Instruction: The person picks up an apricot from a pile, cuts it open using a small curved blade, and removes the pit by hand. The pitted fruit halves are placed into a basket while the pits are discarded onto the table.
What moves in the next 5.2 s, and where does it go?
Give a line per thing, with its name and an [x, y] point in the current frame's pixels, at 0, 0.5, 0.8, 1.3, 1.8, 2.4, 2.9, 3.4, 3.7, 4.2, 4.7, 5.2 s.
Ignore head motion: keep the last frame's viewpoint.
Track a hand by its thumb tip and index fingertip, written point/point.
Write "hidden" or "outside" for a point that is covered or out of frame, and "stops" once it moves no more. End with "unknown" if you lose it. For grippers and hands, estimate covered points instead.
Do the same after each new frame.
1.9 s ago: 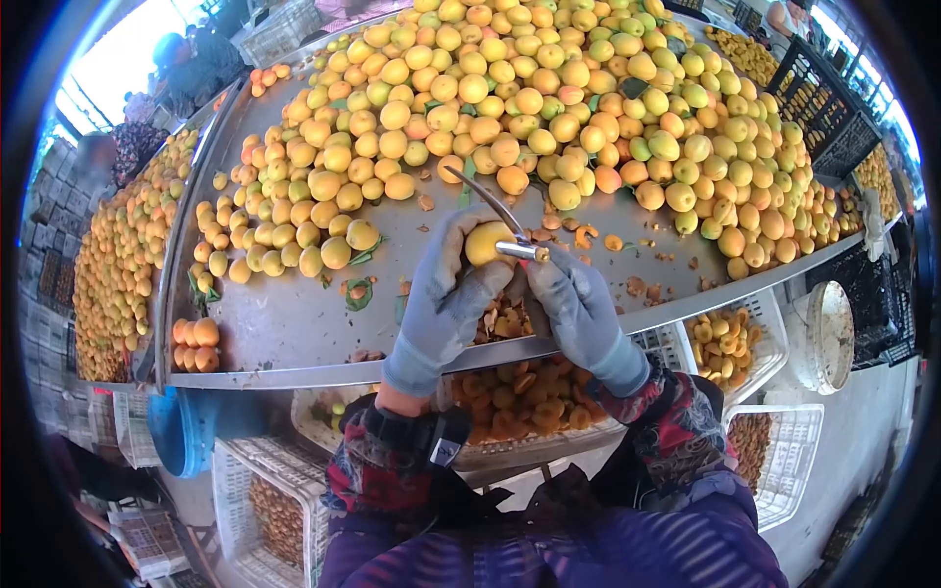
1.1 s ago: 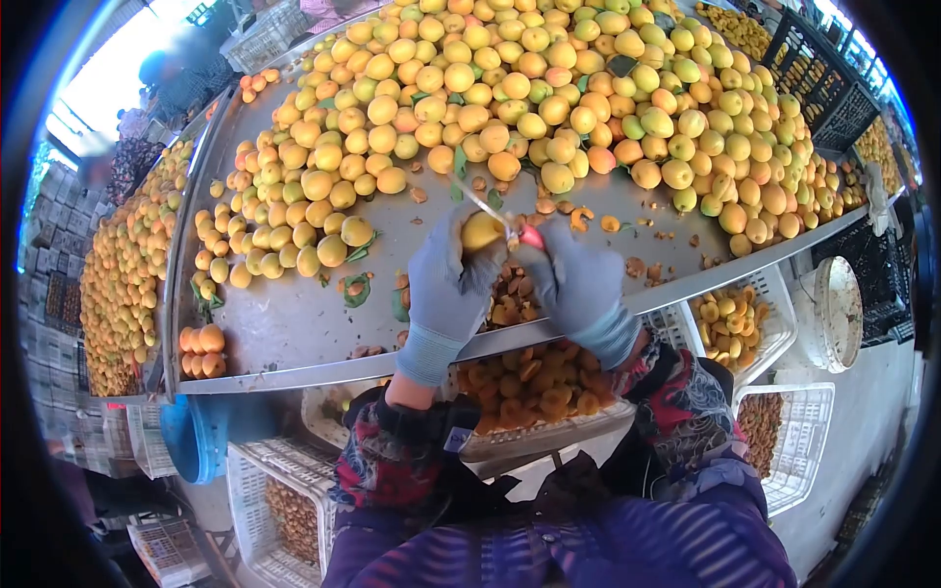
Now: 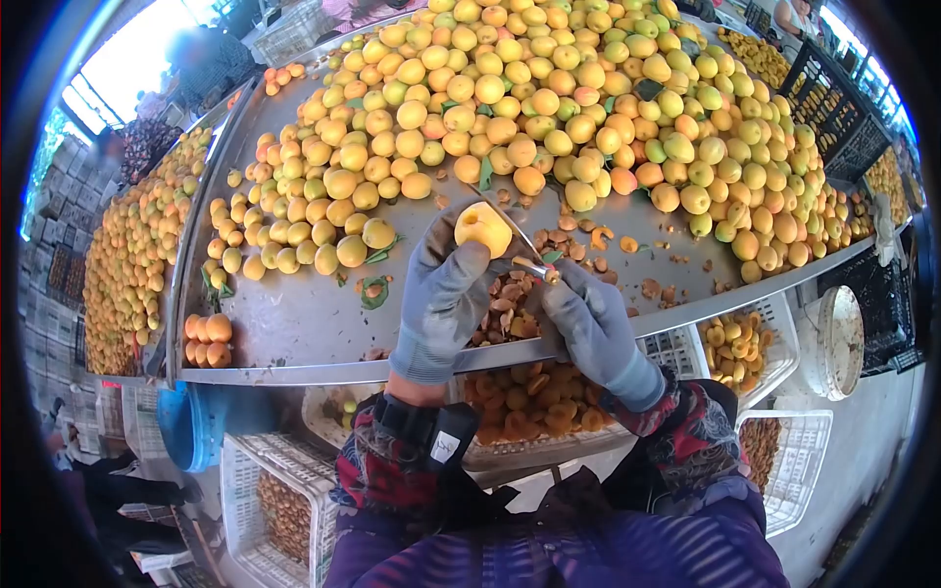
curved knife with red handle: [541, 266] [532, 270] [531, 272] [537, 266] [536, 268] [534, 270] [539, 265] [532, 268] [537, 271] [583, 229] [630, 234] [629, 243]
yellow apricot: [482, 231] [485, 234] [490, 239] [499, 228] [503, 236] [497, 236] [506, 234] [496, 240] [499, 237] [558, 270] [542, 270] [539, 276]
left hand: [470, 248]/[487, 204] [470, 248]/[495, 204] [494, 253]/[491, 209] [482, 240]/[508, 207] [516, 262]/[514, 213] [503, 254]/[499, 209] [511, 255]/[495, 206] [510, 255]/[493, 200] [508, 253]/[485, 196] [555, 279]/[556, 228] [507, 250]/[557, 241] [537, 290]/[556, 245]
right hand: [553, 284]/[539, 301] [542, 292]/[534, 305] [538, 294]/[533, 283] [539, 285]/[534, 276] [542, 285]/[536, 288] [537, 291]/[533, 285] [540, 285]/[541, 288] [534, 289]/[535, 284] [544, 291]/[534, 292] [561, 280]/[555, 252] [605, 285]/[582, 272] [604, 291]/[593, 296]

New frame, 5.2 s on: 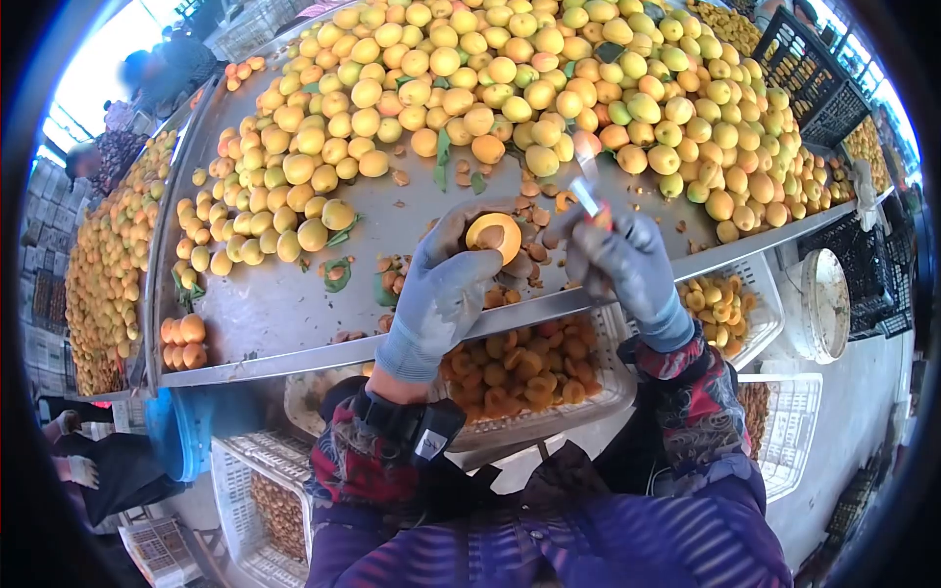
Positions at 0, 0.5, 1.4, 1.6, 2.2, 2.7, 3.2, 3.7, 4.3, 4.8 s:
curved knife with red handle: [588, 198] [684, 164] [640, 166] [641, 169] [662, 158] [502, 116] [474, 113] [533, 180] [516, 209] [504, 211]
yellow apricot: [493, 238] [543, 259] [547, 247] [548, 241] [560, 293] hidden hidden hidden hidden hidden
orange apricot: [488, 148] [488, 148] [488, 148] [488, 148] [488, 148] [488, 148] [470, 146] [455, 203] [472, 211] [465, 216]
left hand: [490, 252]/[510, 205] [551, 283]/[562, 230] [555, 271]/[550, 200] [552, 261]/[546, 210] [564, 280]/[585, 267] [517, 250]/[534, 235] [454, 221]/[462, 198] [428, 213]/[451, 168] [452, 216]/[477, 180] [464, 210]/[474, 190]
right hand: [564, 250]/[554, 257] [654, 162]/[604, 180] [641, 152]/[593, 175] [645, 154]/[595, 174] [655, 148]/[620, 161] [497, 147]/[515, 139] [463, 135]/[484, 138] [547, 200]/[512, 222] [525, 234]/[507, 234] [503, 231]/[497, 232]

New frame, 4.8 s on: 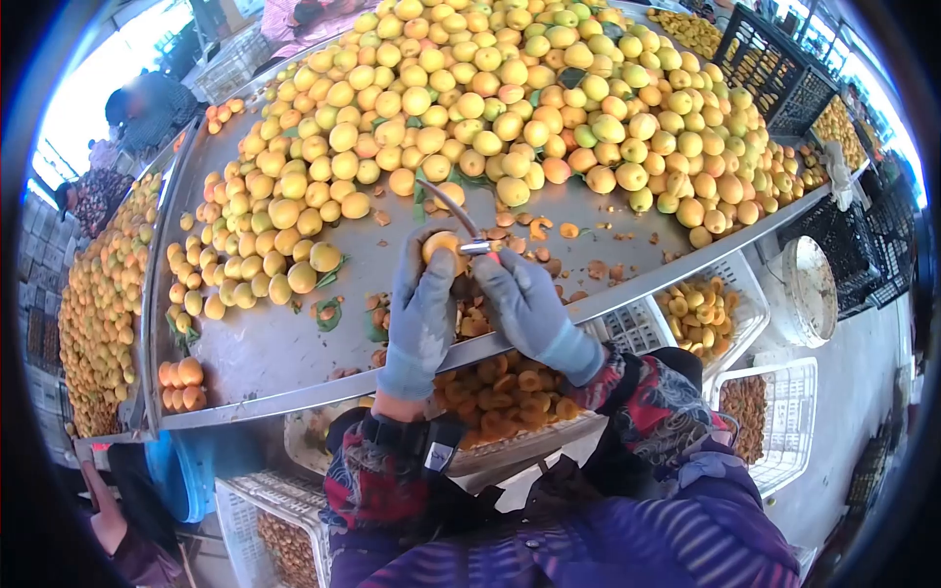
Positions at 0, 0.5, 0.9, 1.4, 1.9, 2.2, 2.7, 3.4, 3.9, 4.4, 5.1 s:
curved knife with red handle: [479, 245] [487, 239] [484, 251] [481, 266] [480, 272] [478, 272] [480, 270] [479, 272] [523, 224] [510, 226] [534, 210]
orange apricot: [444, 253] [457, 241] [431, 237] [441, 244] [436, 249] [437, 248] [438, 248] [436, 248] [447, 253] [492, 276] [475, 270]
left hand: [442, 248]/[450, 228] [460, 239]/[463, 227] [398, 235]/[443, 209] [420, 247]/[448, 216] [446, 256]/[445, 214] [416, 254]/[445, 227] [440, 264]/[449, 228] [437, 256]/[436, 221] [450, 263]/[444, 230] [485, 269]/[486, 239] [440, 252]/[479, 257]
right hand: [479, 264]/[475, 265] [482, 262]/[501, 254] [486, 273]/[485, 290] [473, 287]/[480, 291] [477, 292]/[472, 278] [474, 294]/[467, 279] [480, 294]/[470, 270] [475, 292]/[483, 295] [512, 265]/[494, 238] [498, 252]/[486, 259] [517, 244]/[497, 245]

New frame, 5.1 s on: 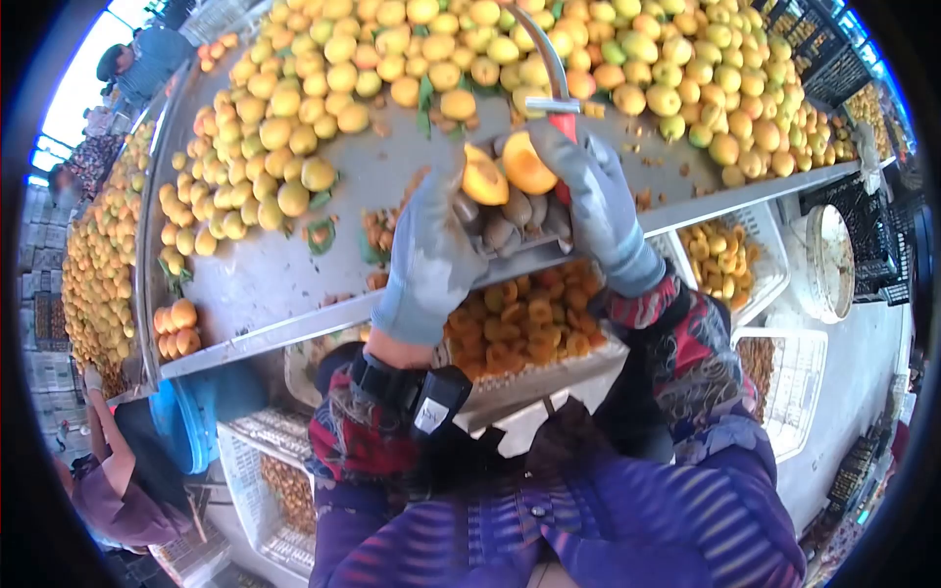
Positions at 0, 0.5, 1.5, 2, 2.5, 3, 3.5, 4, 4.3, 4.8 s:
curved knife with red handle: [560, 107] [575, 201] [686, 98] [626, 131] [586, 155] [602, 80] [624, 99] [635, 91] [637, 109] [642, 112]
orange apricot: [485, 176] [474, 184] [542, 202] [543, 194] [533, 214] [532, 206] [541, 206] [533, 204] [542, 201] [541, 193]
left hand: [442, 154]/[490, 162] [438, 165]/[493, 150] [560, 232]/[562, 172] [565, 223]/[554, 160] [558, 239]/[556, 195] [560, 227]/[551, 169] [560, 233]/[539, 144] [545, 200]/[524, 160] [549, 228]/[547, 177] [558, 205]/[544, 168]
right hand: [539, 146]/[513, 147] [572, 225]/[549, 228] [653, 96]/[582, 114] [674, 79]/[607, 106] [622, 87]/[565, 125] [590, 93]/[547, 112] [631, 99]/[580, 126] [621, 87]/[584, 110] [638, 104]/[590, 125] [644, 105]/[591, 120]

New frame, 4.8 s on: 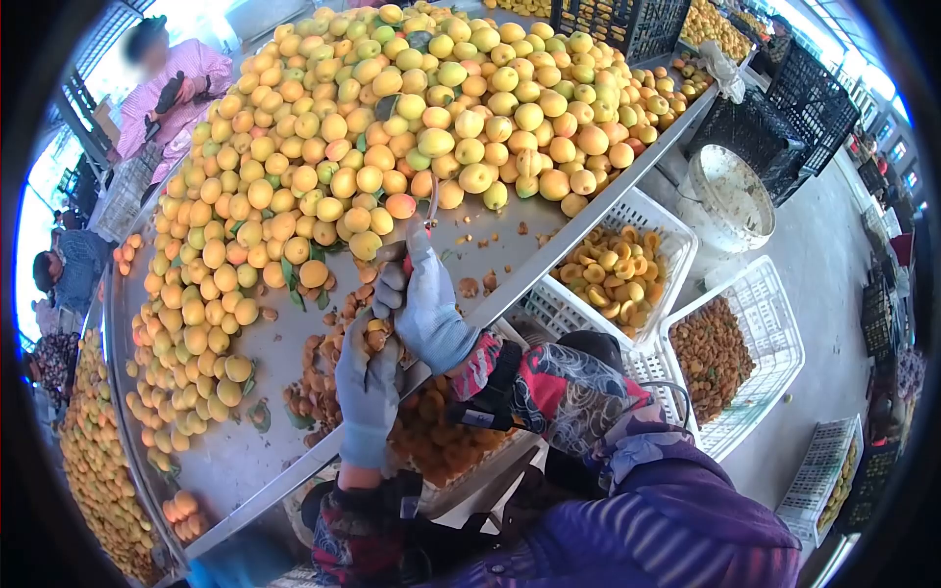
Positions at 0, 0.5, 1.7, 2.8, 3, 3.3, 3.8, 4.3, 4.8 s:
curved knife with red handle: [428, 225] [437, 219] [613, 107] [332, 347] [341, 343] [344, 349] [345, 336] [339, 351] [342, 350]
large red-blushed apricot: hidden hidden [594, 117] [282, 340] [290, 339] [293, 343] [289, 332] [284, 345] [287, 345]
left hand: [391, 342]/[370, 317] [363, 334]/[373, 331] [477, 413]/[489, 384] [261, 359]/[276, 313] [272, 357]/[282, 308] [278, 360]/[283, 311] [261, 352]/[293, 305] [287, 364]/[266, 316] [298, 361]/[270, 317]
right hand: [425, 219]/[392, 256] [430, 213]/[401, 247] [592, 133]/[605, 112] [340, 365]/[344, 370] [354, 358]/[355, 364] [350, 364]/[354, 365] [344, 354]/[349, 347] [342, 369]/[359, 371] [346, 370]/[358, 368]

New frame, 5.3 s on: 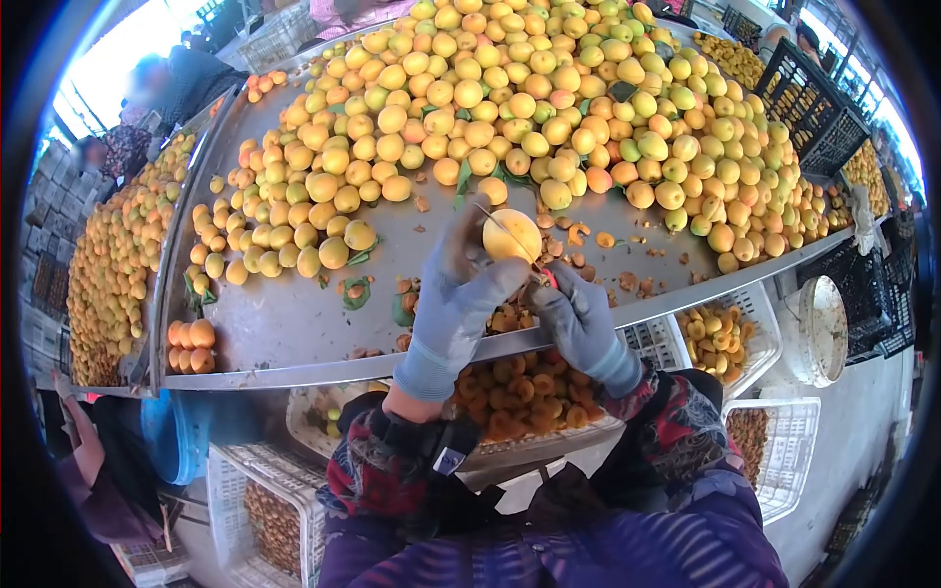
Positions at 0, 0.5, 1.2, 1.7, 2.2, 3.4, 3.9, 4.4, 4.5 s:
curved knife with red handle: [540, 270] [539, 277] [538, 276] [565, 230] [578, 249] [670, 206] [697, 229] [677, 201] [674, 198]
large red-blushed apricot: [512, 238] [514, 244] [505, 237] [546, 263] [555, 286] [548, 291] [568, 304] [573, 300] [575, 297]
left hand: [516, 260]/[498, 206] [512, 253]/[518, 214] [509, 247]/[492, 197] [549, 280]/[532, 224] [546, 274]/[556, 247] [559, 305]/[552, 258] [588, 326]/[584, 279] [596, 317]/[588, 274] [598, 312]/[589, 267]
right hand: [538, 295]/[531, 282] [539, 293]/[536, 281] [533, 295]/[539, 295] [568, 264]/[549, 233] [547, 285]/[548, 259] [640, 221]/[612, 234] [658, 238]/[633, 235] [663, 211]/[623, 234] [672, 208]/[626, 230]

